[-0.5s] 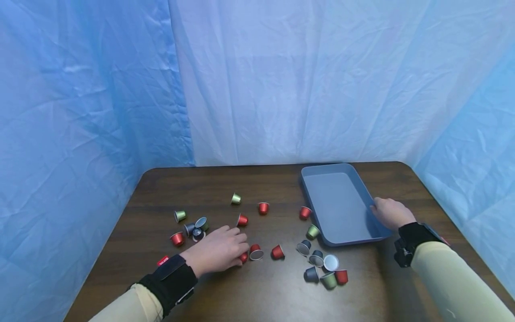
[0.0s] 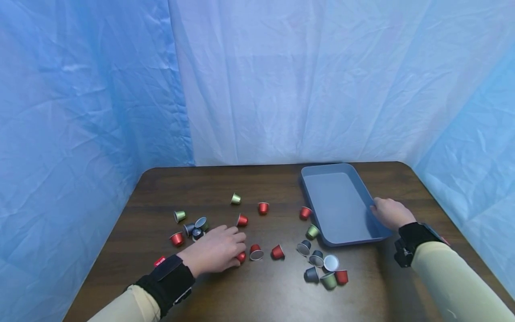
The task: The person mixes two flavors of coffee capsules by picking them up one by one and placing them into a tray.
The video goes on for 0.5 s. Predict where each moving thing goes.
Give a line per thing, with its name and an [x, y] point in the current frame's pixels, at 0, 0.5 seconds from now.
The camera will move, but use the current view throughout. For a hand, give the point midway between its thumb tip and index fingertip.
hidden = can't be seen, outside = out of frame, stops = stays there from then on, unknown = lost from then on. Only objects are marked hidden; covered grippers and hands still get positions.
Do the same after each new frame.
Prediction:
red coffee capsule: [241, 257] [241, 233]
left hand: [240, 258] [241, 237]

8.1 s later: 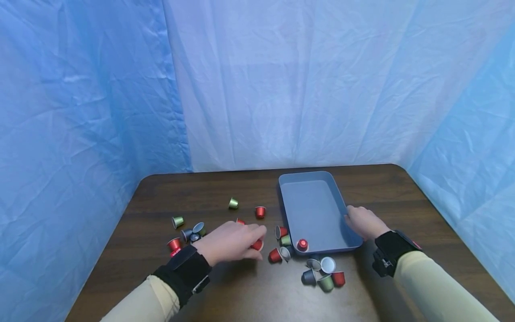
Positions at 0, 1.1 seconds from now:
red coffee capsule: [257, 244] [268, 216]
left hand: [258, 251] [269, 225]

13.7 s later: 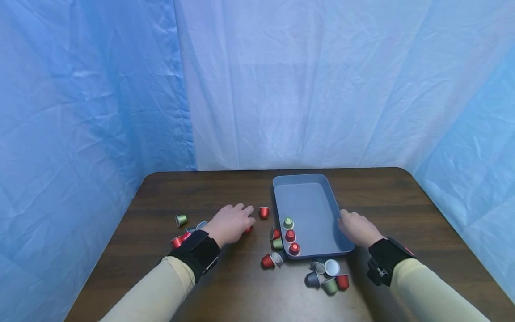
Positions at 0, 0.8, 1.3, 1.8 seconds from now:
red coffee capsule: [248, 230] hidden hidden [249, 217]
left hand: [247, 231] [242, 232] [243, 225] [247, 219]

